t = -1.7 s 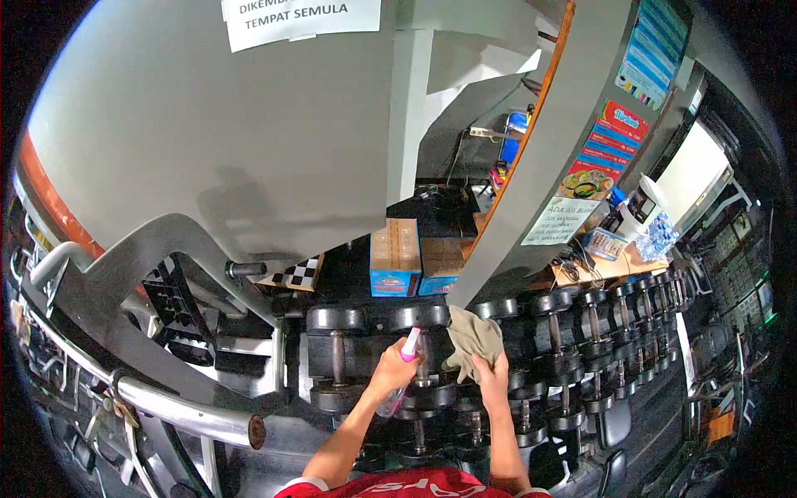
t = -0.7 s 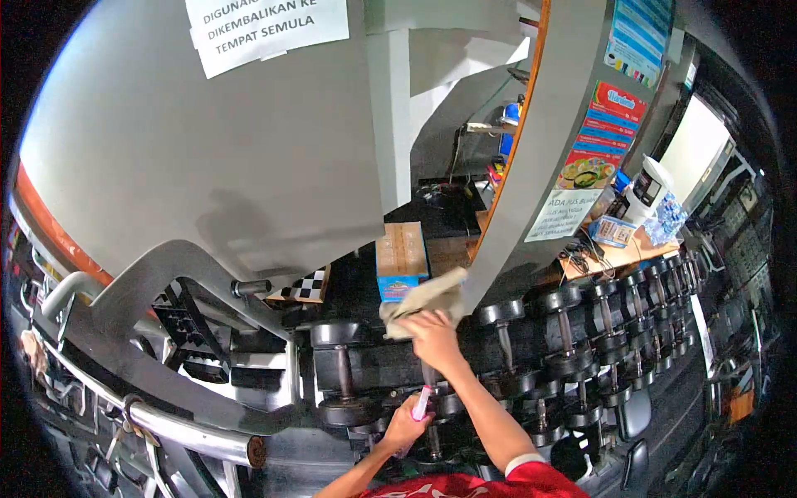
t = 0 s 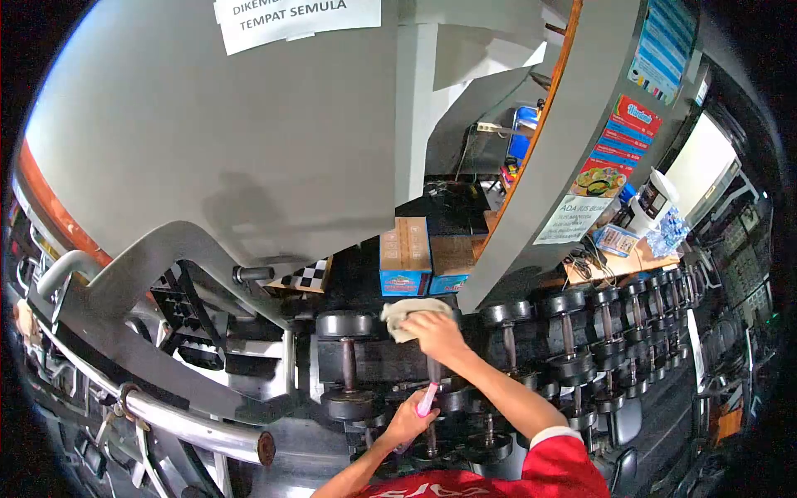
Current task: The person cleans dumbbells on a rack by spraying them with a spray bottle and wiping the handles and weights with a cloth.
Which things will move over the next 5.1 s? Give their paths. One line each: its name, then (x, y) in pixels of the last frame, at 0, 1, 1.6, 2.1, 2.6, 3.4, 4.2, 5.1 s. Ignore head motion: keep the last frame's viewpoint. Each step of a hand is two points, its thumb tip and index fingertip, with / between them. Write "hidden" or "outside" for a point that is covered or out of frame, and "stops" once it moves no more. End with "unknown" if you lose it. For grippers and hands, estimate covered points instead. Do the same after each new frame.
pink and white spray bottle: (417, 416) (416, 418) (417, 417) (417, 417) (399, 420) (389, 426) (377, 425) (389, 428)
beige cleaning cloth: (412, 316) (434, 303) (410, 307) (417, 312) (468, 322) (461, 352) (425, 350) (473, 344)
left hand: (437, 412)/(432, 399) (436, 412)/(432, 401) (436, 411)/(433, 398) (435, 411)/(431, 399) (421, 413)/(417, 400) (408, 416)/(404, 401) (394, 413)/(386, 401) (412, 416)/(406, 410)
right hand: (421, 334)/(408, 325) (436, 303)/(439, 300) (414, 309)/(415, 311) (435, 312)/(423, 304) (464, 329)/(466, 323) (459, 363)/(459, 352) (432, 348)/(426, 343) (498, 351)/(490, 339)

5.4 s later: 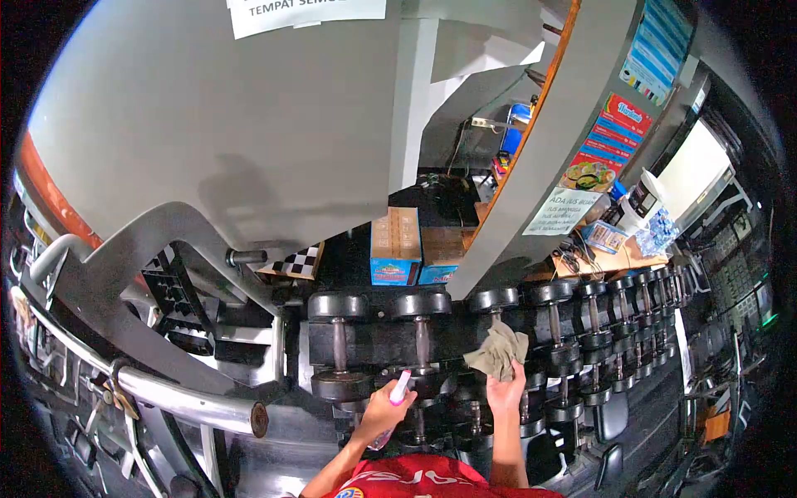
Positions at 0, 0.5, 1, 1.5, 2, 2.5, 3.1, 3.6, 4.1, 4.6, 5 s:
pink and white spray bottle: (390, 408) (388, 414) (371, 411) (358, 415) (361, 413) (360, 410) (360, 410) (354, 424) (354, 431) (350, 437) (360, 440)
beige cleaning cloth: (498, 351) (418, 334) (412, 330) (432, 358) (419, 359) (448, 350) (413, 357) (408, 369) (409, 362) (394, 373) (461, 363)
left hand: (413, 394)/(405, 395) (413, 403)/(403, 400) (393, 401)/(386, 399) (380, 404)/(374, 400) (382, 404)/(376, 398) (383, 401)/(377, 396) (381, 401)/(373, 394) (374, 415)/(368, 408) (376, 423)/(371, 416) (371, 433)/(365, 426) (383, 434)/(378, 426)
right hand: (515, 358)/(509, 346) (412, 355)/(407, 343) (419, 347)/(412, 337) (421, 357)/(416, 355) (389, 376)/(388, 366) (448, 353)/(451, 344) (392, 375)/(391, 367) (423, 382)/(422, 372) (394, 400)/(390, 388) (398, 405)/(387, 400) (456, 388)/(455, 374)

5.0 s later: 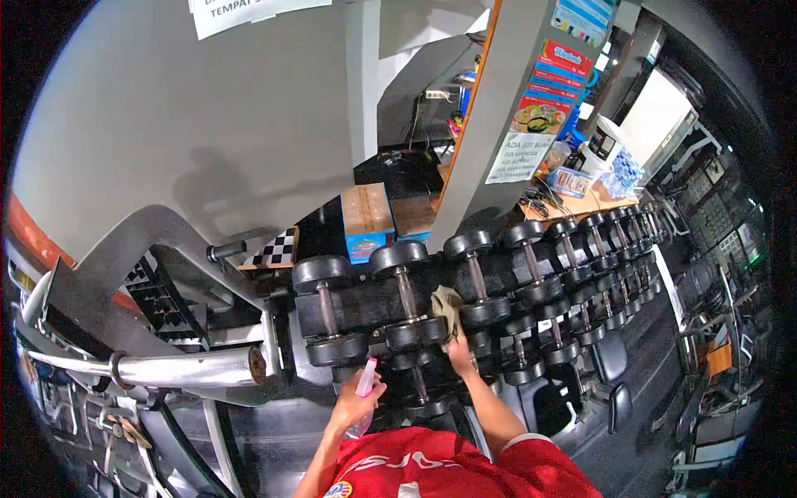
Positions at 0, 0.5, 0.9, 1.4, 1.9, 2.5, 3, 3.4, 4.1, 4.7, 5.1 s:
pink and white spray bottle: (362, 397) (358, 400) (355, 413) (361, 411) (354, 425) (345, 437) (354, 435) (352, 437) (349, 432) (357, 422) (352, 415)
beige cleaning cloth: (447, 310) (398, 319) (369, 317) (449, 317) (441, 340) (412, 351) (406, 368) (390, 360) (407, 357) (426, 341) (414, 333)
left hand: (384, 386)/(378, 380) (376, 389)/(369, 382) (373, 400)/(366, 393) (379, 398)/(374, 391) (372, 413)/(367, 406) (364, 426)/(358, 419) (373, 428)/(368, 421) (370, 429)/(367, 422) (369, 426)/(364, 418) (377, 415)/(373, 406) (372, 408)/(369, 400)
right hand: (447, 335)/(444, 322) (400, 351)/(389, 342) (384, 363)/(383, 357) (448, 340)/(451, 330) (440, 347)/(440, 337) (428, 338)/(420, 333) (422, 351)/(415, 356) (425, 353)/(418, 346) (425, 349)/(418, 346) (445, 343)/(441, 331) (432, 329)/(443, 304)

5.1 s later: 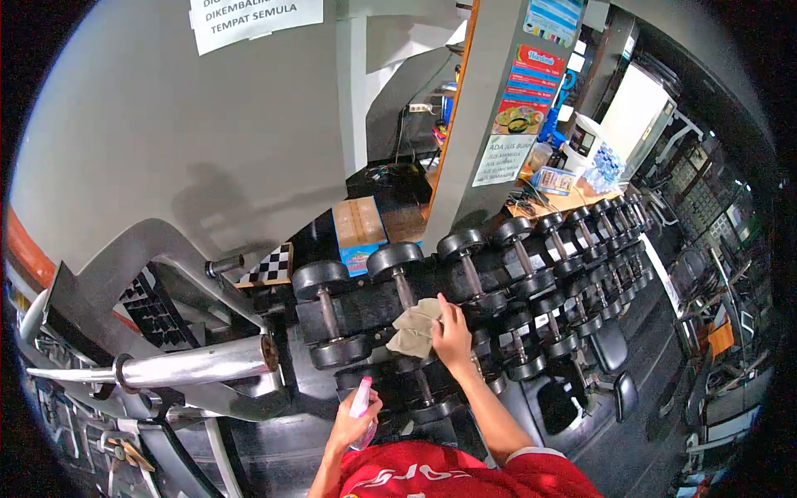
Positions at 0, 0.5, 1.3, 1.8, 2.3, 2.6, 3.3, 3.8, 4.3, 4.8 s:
pink and white spray bottle: (361, 413) (358, 412) (365, 399) (361, 396) (373, 393) (372, 393) (363, 416) (384, 434) (421, 422) (424, 407)
beige cleaning cloth: (416, 327) (440, 315) (403, 329) (441, 306) (409, 313) (390, 334) (443, 305) (446, 374) (482, 410) (490, 392)
left hand: (380, 404)/(376, 397) (376, 404)/(373, 397) (385, 394)/(381, 385) (380, 386)/(374, 381) (390, 385)/(382, 378) (389, 383)/(382, 377) (382, 407)/(374, 400) (401, 429)/(393, 418) (433, 405)/(424, 404) (432, 389)/(427, 392)
right hand: (433, 322)/(442, 297) (449, 320)/(445, 304) (389, 346)/(382, 329) (441, 318)/(439, 307) (426, 319)/(418, 308) (385, 353)/(381, 345) (449, 316)/(446, 310) (449, 370)/(445, 371) (487, 403)/(479, 404) (497, 385)/(486, 387)

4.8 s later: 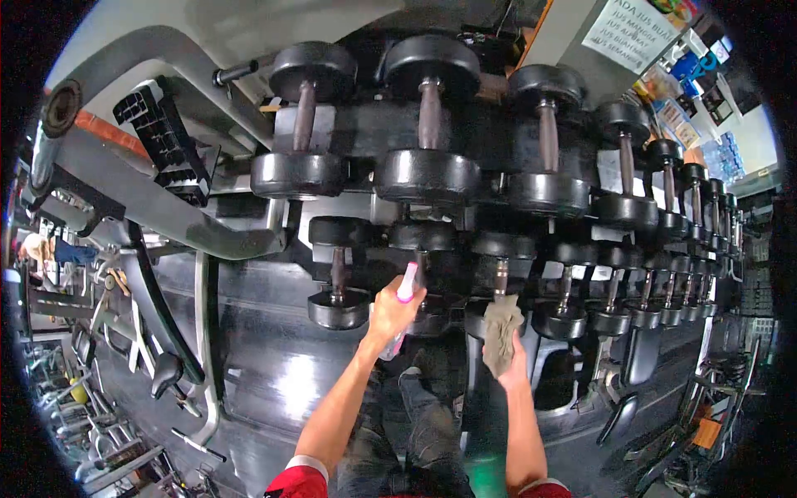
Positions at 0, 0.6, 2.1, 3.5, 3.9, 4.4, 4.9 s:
pink and white spray bottle: (398, 311) (383, 336) (371, 347) (376, 354) (372, 359) (363, 375) (339, 376)
beige cleaning cloth: (501, 334) (396, 228) hidden (383, 220) (456, 254) (444, 255) (387, 263)
left hand: (421, 291)/(413, 291) (403, 324)/(398, 322) (390, 340)/(385, 335) (392, 347)/(389, 342) (388, 353)/(386, 348) (377, 372)/(376, 366) (356, 374)/(353, 366)
right hand: (514, 330)/(499, 323) (387, 243)/(383, 231) (442, 207)/(447, 205) (404, 206)/(405, 200) (459, 260)/(454, 254) (450, 253)/(452, 244) (398, 260)/(390, 250)

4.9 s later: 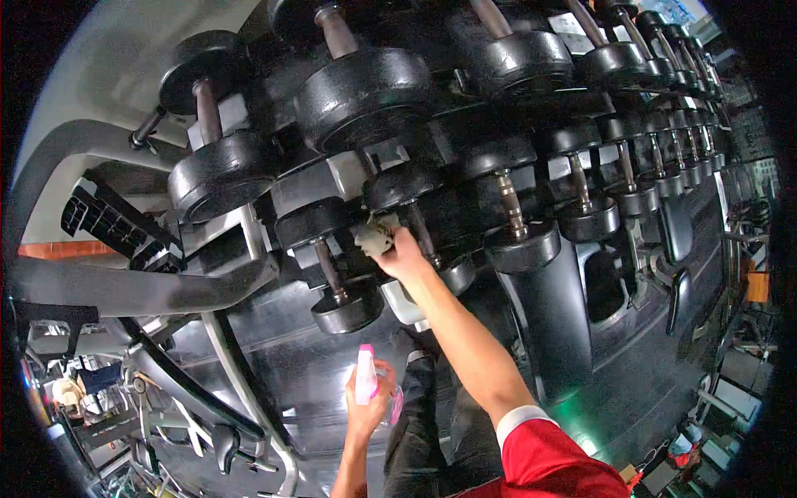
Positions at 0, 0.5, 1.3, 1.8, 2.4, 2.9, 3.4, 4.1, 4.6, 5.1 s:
pink and white spray bottle: (374, 385) (389, 369) (421, 332) (419, 368) (411, 377) (405, 381) (409, 386) (404, 387) (406, 384) (396, 384)
beige cleaning cloth: (376, 234) (464, 203) (424, 208) (435, 248) (388, 278) (439, 238) (419, 263) (437, 269) (402, 284) (463, 263)
left hand: (392, 375)/(385, 367) (408, 354)/(402, 349) (439, 307)/(430, 309) (436, 347)/(428, 345) (428, 357)/(420, 354) (421, 363)/(413, 360) (423, 368)/(415, 364) (417, 371)/(411, 369) (423, 370)/(415, 364) (413, 370)/(405, 364)
right hand: (387, 225)/(373, 219) (478, 204)/(463, 195) (433, 235)/(422, 214) (434, 237)/(421, 233) (406, 276)/(402, 275) (447, 250)/(448, 250) (391, 276)/(394, 275) (465, 287)/(447, 279) (399, 308)/(396, 294) (474, 285)/(464, 272)

